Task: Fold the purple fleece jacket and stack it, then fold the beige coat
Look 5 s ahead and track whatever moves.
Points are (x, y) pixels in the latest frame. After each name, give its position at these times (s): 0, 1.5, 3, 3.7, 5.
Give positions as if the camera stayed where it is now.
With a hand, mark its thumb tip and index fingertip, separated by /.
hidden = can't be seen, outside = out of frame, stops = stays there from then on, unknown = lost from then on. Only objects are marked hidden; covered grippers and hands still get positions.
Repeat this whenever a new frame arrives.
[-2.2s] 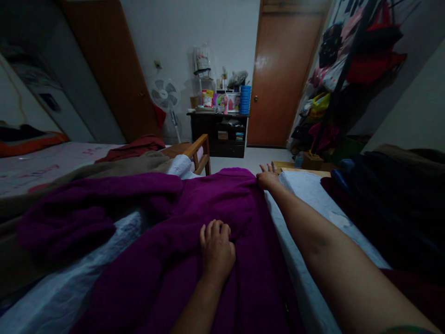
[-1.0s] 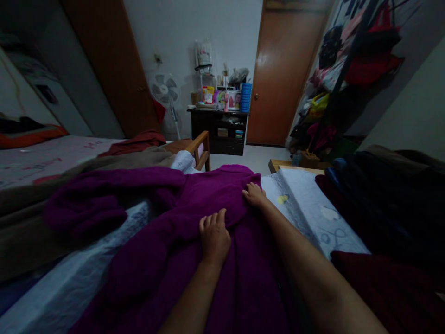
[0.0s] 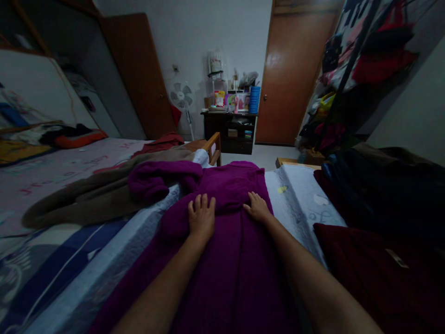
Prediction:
purple fleece jacket: (221, 223) (217, 234) (217, 227) (219, 226) (226, 217)
left hand: (209, 210)/(214, 200) (183, 256)/(178, 238) (166, 199)/(169, 183) outside/(281, 299) (230, 200)/(236, 196)
right hand: (243, 206)/(249, 194) (246, 209)/(246, 197) (245, 194)/(242, 193) (254, 183)/(250, 192) (253, 183)/(251, 181)

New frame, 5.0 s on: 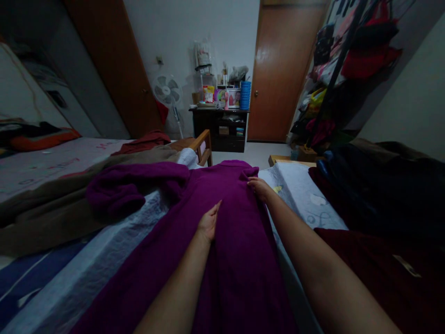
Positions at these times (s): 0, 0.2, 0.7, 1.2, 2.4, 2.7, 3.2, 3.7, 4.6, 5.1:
purple fleece jacket: (217, 225) (217, 223) (217, 221) (218, 221) (217, 221) (218, 224) (213, 239) (209, 258) (208, 248) (207, 248)
left hand: (221, 205)/(228, 200) (226, 209)/(224, 199) (221, 212)/(223, 199) (244, 225)/(242, 206) (246, 232)/(246, 210) (244, 224)/(243, 210) (231, 249)/(215, 225) outside/(233, 277) outside/(260, 307) outside/(236, 308)
right hand: (246, 185)/(244, 182) (243, 175)/(244, 177) (245, 173)/(248, 174) (247, 173)/(246, 171) unknown

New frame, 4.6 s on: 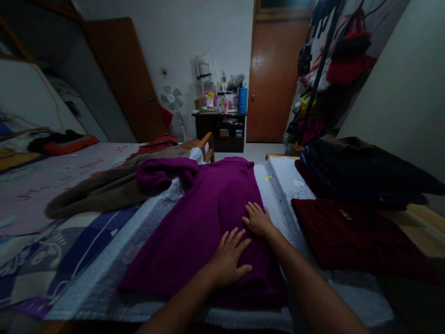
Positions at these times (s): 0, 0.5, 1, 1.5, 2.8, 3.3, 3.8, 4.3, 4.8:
purple fleece jacket: (217, 212) (216, 211) (215, 213) (213, 217) (220, 214) (221, 215) (226, 214) stops
left hand: (250, 269)/(251, 241) (232, 255)/(236, 242) (191, 240)/(193, 231) (174, 212)/(170, 200) (187, 230)/(191, 220) (168, 241)/(170, 229) (195, 264)/(202, 238) (174, 268)/(184, 244) (192, 261)/(198, 237)
right hand: (243, 218)/(244, 207) (224, 215)/(227, 202) (228, 219)/(231, 207) (230, 223)/(232, 209) (223, 204)/(224, 195) (246, 179)/(242, 180) (269, 191)/(268, 189) (254, 200)/(261, 197) (278, 170)/(278, 169)

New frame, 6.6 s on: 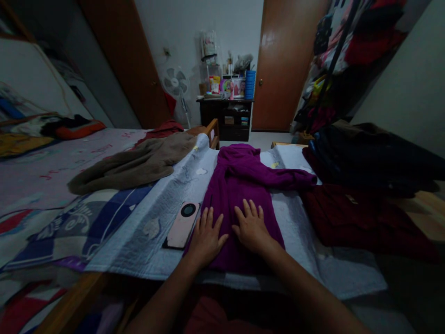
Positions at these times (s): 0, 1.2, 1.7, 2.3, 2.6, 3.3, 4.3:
left hand: (224, 234)/(222, 215) (202, 239)/(197, 220) (207, 239)/(200, 221) (204, 233)/(201, 219) (204, 233)/(201, 219) (205, 232)/(200, 218) (205, 229)/(205, 228)
right hand: (233, 225)/(235, 207) (217, 220)/(207, 221) (207, 228)/(204, 226) (207, 232)/(208, 227) (209, 230)/(208, 229) (207, 223)/(208, 222) (210, 220)/(209, 221)

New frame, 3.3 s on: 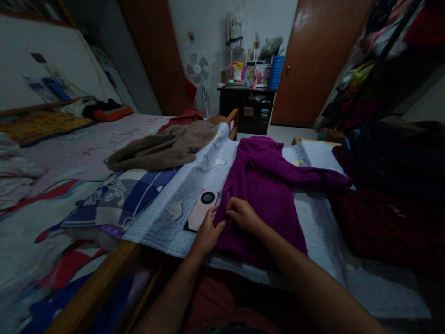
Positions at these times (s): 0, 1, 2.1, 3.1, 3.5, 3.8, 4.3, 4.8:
left hand: (225, 221)/(220, 208) (225, 219)/(225, 218) (227, 217)/(226, 219) (225, 220)/(224, 223) (225, 221)/(224, 224) (224, 222)/(223, 222) (235, 266)/(246, 235) (241, 234)/(248, 226)
right hand: (228, 213)/(229, 212) (230, 210)/(229, 212) (232, 206)/(233, 207) (235, 185)/(235, 185) (236, 183)/(237, 183) (236, 182)/(237, 180) (256, 235)/(258, 234) (256, 255)/(255, 237)

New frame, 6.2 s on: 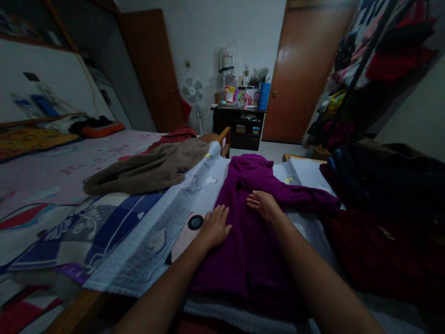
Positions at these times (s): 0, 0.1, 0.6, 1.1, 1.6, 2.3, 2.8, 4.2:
purple fleece jacket: (249, 211) (250, 210) (248, 206) (249, 203) (252, 200) stops
left hand: (230, 226)/(230, 210) (232, 220)/(231, 210) (234, 189)/(233, 179) (236, 187)/(238, 185) (238, 184)/(240, 177) (238, 185)/(240, 177) unknown
right hand: (252, 192)/(252, 192) (258, 187)/(258, 188) (264, 182)/(263, 181) (275, 182)/(276, 182) (271, 183)/(263, 187) (270, 177)/(273, 177) (260, 172)/(262, 162) (253, 179)/(255, 174)

